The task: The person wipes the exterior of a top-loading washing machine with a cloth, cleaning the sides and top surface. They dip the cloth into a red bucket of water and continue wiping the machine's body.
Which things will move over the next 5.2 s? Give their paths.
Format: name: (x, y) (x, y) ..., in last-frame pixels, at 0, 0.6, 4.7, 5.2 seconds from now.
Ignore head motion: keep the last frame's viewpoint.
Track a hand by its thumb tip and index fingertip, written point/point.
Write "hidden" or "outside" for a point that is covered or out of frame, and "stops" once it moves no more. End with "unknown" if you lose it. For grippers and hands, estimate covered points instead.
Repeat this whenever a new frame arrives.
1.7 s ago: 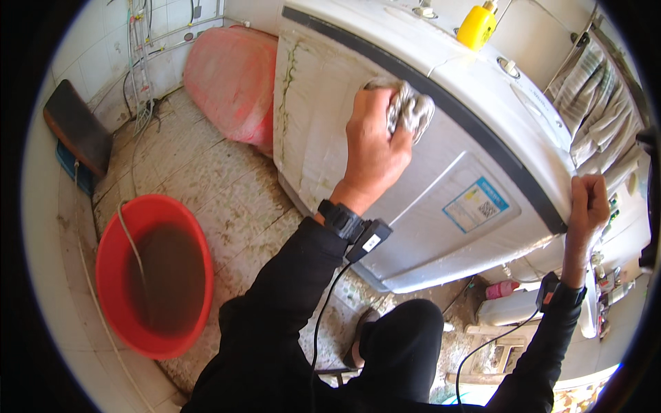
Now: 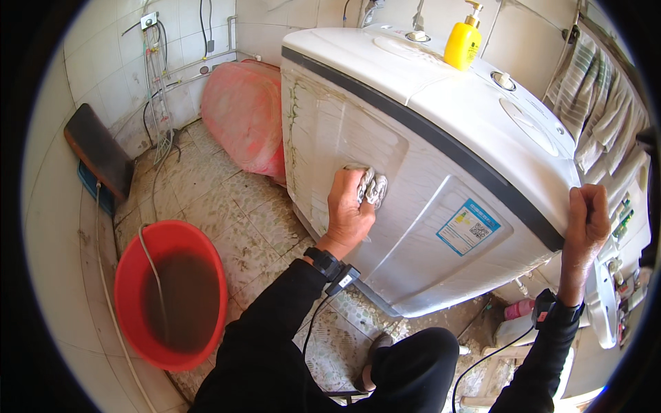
crumpled gray cloth: (369, 187) (353, 182) (348, 263) (327, 253)
left hand: (366, 185)/(364, 169) (359, 183)/(348, 173) (347, 253)/(346, 250) (327, 240)/(338, 231)

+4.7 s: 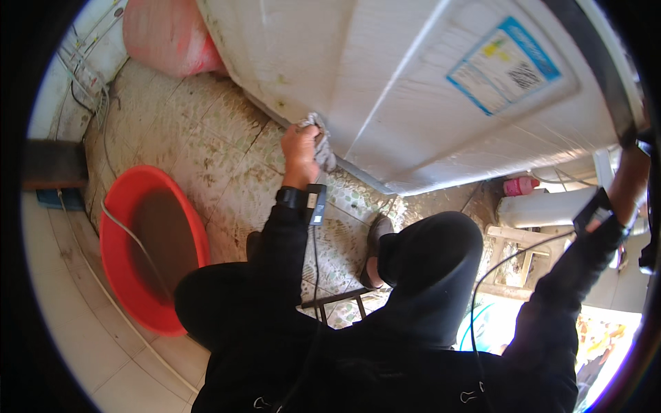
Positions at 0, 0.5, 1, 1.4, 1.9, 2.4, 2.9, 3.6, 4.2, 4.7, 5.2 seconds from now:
crumpled gray cloth: (319, 140) (283, 135) (305, 143) (322, 139) (312, 144) (300, 140) (296, 140) (300, 119) (251, 114) (247, 113) (247, 106)
left hand: (316, 129)/(314, 124) (278, 117)/(292, 101) (281, 129)/(300, 111) (305, 138)/(313, 115) (304, 139)/(306, 116) (287, 137)/(298, 114) (287, 134)/(298, 118) (296, 116)/(287, 102) (246, 111)/(237, 101) (242, 108)/(235, 100) (242, 107)/(230, 103)

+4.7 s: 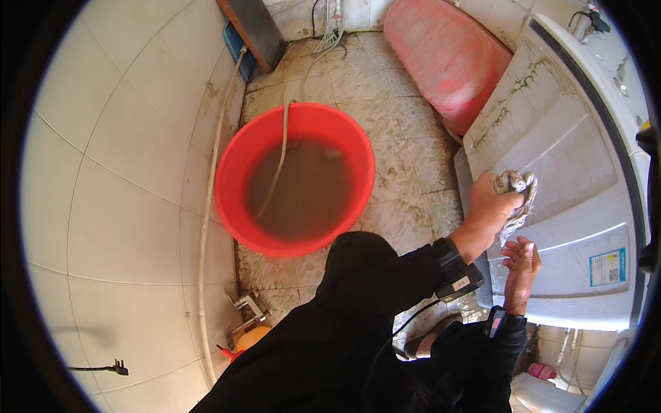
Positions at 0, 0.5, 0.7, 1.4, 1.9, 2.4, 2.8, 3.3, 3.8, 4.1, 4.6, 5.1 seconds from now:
crumpled gray cloth: (516, 198) (518, 195) (519, 195) (520, 198) (521, 200) (515, 201) (504, 182) (516, 188) (498, 165) (515, 154) (592, 140) (543, 51)
left hand: (520, 195)/(514, 184) (519, 194)/(508, 181) (523, 195)/(512, 183) (523, 197)/(511, 185) (520, 198)/(513, 186) (520, 195)/(515, 186) (505, 168)/(512, 165) (518, 181)/(519, 174) (497, 156)/(499, 150) (516, 145)/(514, 135) (583, 147)/(592, 126) (546, 49)/(543, 43)
right hand: (532, 243)/(518, 239) (531, 241)/(517, 237) (532, 241)/(517, 237) (527, 241)/(513, 240) (526, 240)/(511, 241) (541, 256)/(528, 253) (549, 264)/(535, 264) (545, 255)/(536, 254) (543, 271)/(543, 273) (612, 288)/(628, 277) unknown

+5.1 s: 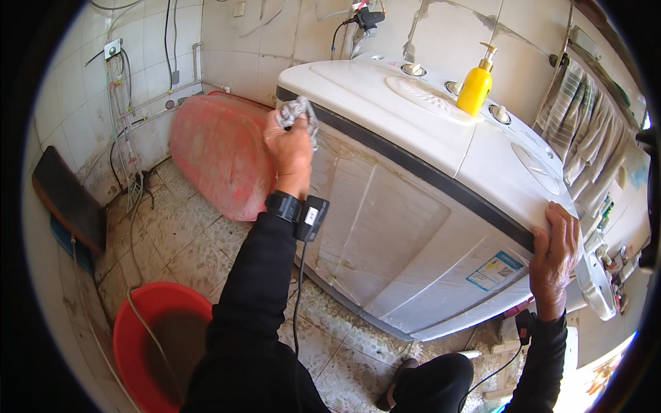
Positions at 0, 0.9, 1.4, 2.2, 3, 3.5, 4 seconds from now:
crumpled gray cloth: (299, 118) (307, 110) (320, 118) (443, 190) (499, 236) (560, 275) (462, 221)
left hand: (303, 113)/(297, 108) (312, 112)/(303, 103) (318, 121)/(316, 105) (436, 192)/(437, 177) (495, 236)/(503, 221) (546, 282)/(564, 274) (459, 219)/(470, 202)
right hand: (544, 227)/(551, 212) (542, 226)/(551, 212) (540, 226)/(550, 212) (529, 226)/(547, 213) (418, 315)/(429, 309) (407, 326)/(407, 320) (397, 332)/(404, 324)

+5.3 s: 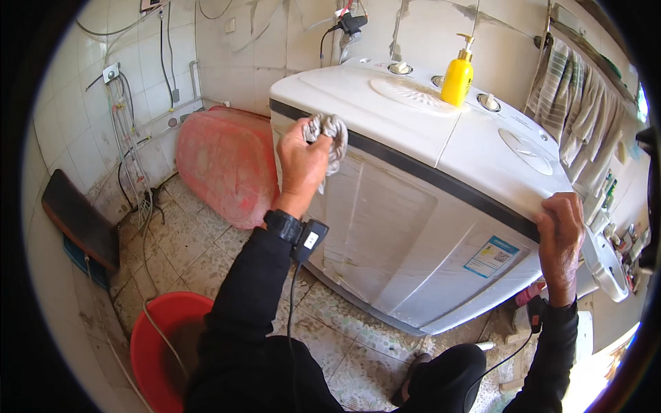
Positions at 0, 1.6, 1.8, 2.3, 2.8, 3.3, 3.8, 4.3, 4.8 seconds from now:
crumpled gray cloth: (327, 138) (294, 148) (291, 151) (323, 175) (302, 186) (383, 258) (346, 237) (295, 192) (286, 201)
left hand: (326, 132)/(327, 128) (296, 149)/(293, 140) (293, 151)/(290, 145) (317, 180)/(312, 165) (301, 183)/(296, 179) (380, 263)/(373, 248) (340, 240)/(333, 229) (294, 197)/(288, 186) (285, 199)/(280, 192)
right hand: (545, 216)/(551, 209) (553, 213)/(557, 210) (554, 212)/(556, 209) (558, 210)/(556, 207) (560, 209)/(556, 203) (559, 205)/(555, 200) (567, 206)/(564, 201) (574, 214)/(572, 206) (575, 213)/(573, 205)

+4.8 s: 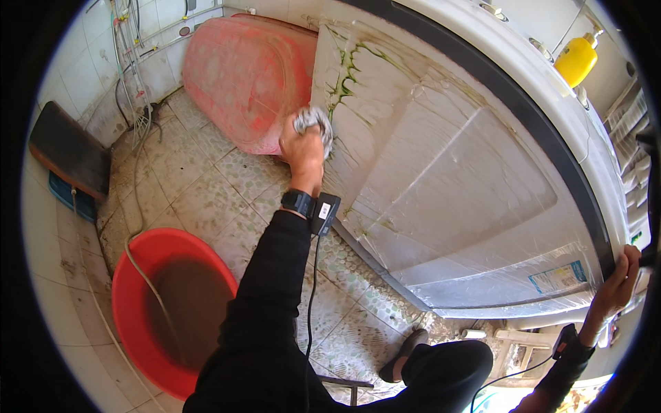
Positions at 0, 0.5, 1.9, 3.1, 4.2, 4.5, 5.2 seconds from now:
crumpled gray cloth: (315, 128) (338, 41) (310, 169) (361, 175) (433, 248) (428, 192) (441, 271)
left hand: (314, 125)/(308, 116) (331, 43)/(328, 29) (308, 162)/(305, 155) (366, 183)/(359, 167) (426, 256)/(430, 238) (428, 202)/(424, 183) (434, 271)/(439, 261)
right hand: (626, 260)/(626, 250) (626, 262)/(626, 252) (629, 262)/(636, 247) (627, 251)/(626, 243) (626, 246)/(624, 245) (623, 244)/(622, 244) (620, 243)/(620, 243)

